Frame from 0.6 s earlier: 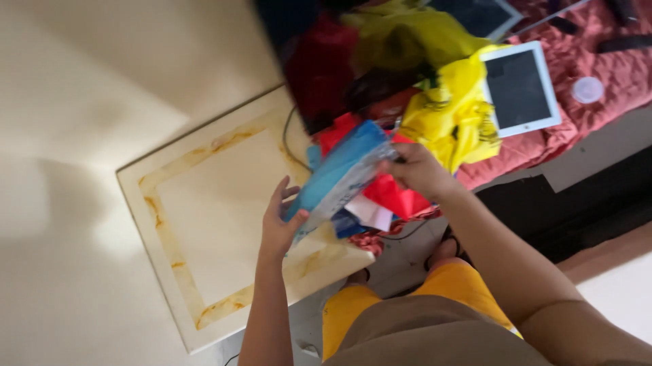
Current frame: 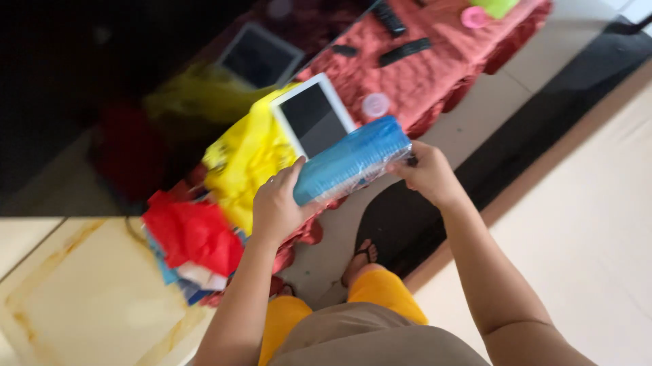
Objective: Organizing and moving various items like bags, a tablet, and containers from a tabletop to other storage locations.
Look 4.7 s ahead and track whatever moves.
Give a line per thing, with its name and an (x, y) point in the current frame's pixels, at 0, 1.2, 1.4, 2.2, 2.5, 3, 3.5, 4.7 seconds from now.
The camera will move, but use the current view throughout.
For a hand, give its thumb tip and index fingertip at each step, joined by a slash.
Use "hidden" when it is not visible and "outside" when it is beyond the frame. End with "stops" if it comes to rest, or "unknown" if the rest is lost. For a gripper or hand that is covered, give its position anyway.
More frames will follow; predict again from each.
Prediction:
blue plastic-wrapped pack: (352, 163) (446, 10) (416, 20) outside hidden hidden hidden hidden
left hand: (322, 203)/(302, 157) (405, 76)/(391, 45) (384, 79)/(367, 50) outside outside outside outside outside
right hand: (387, 167)/(391, 160) (500, 48)/(493, 41) (460, 47)/(455, 42) outside outside outside outside outside

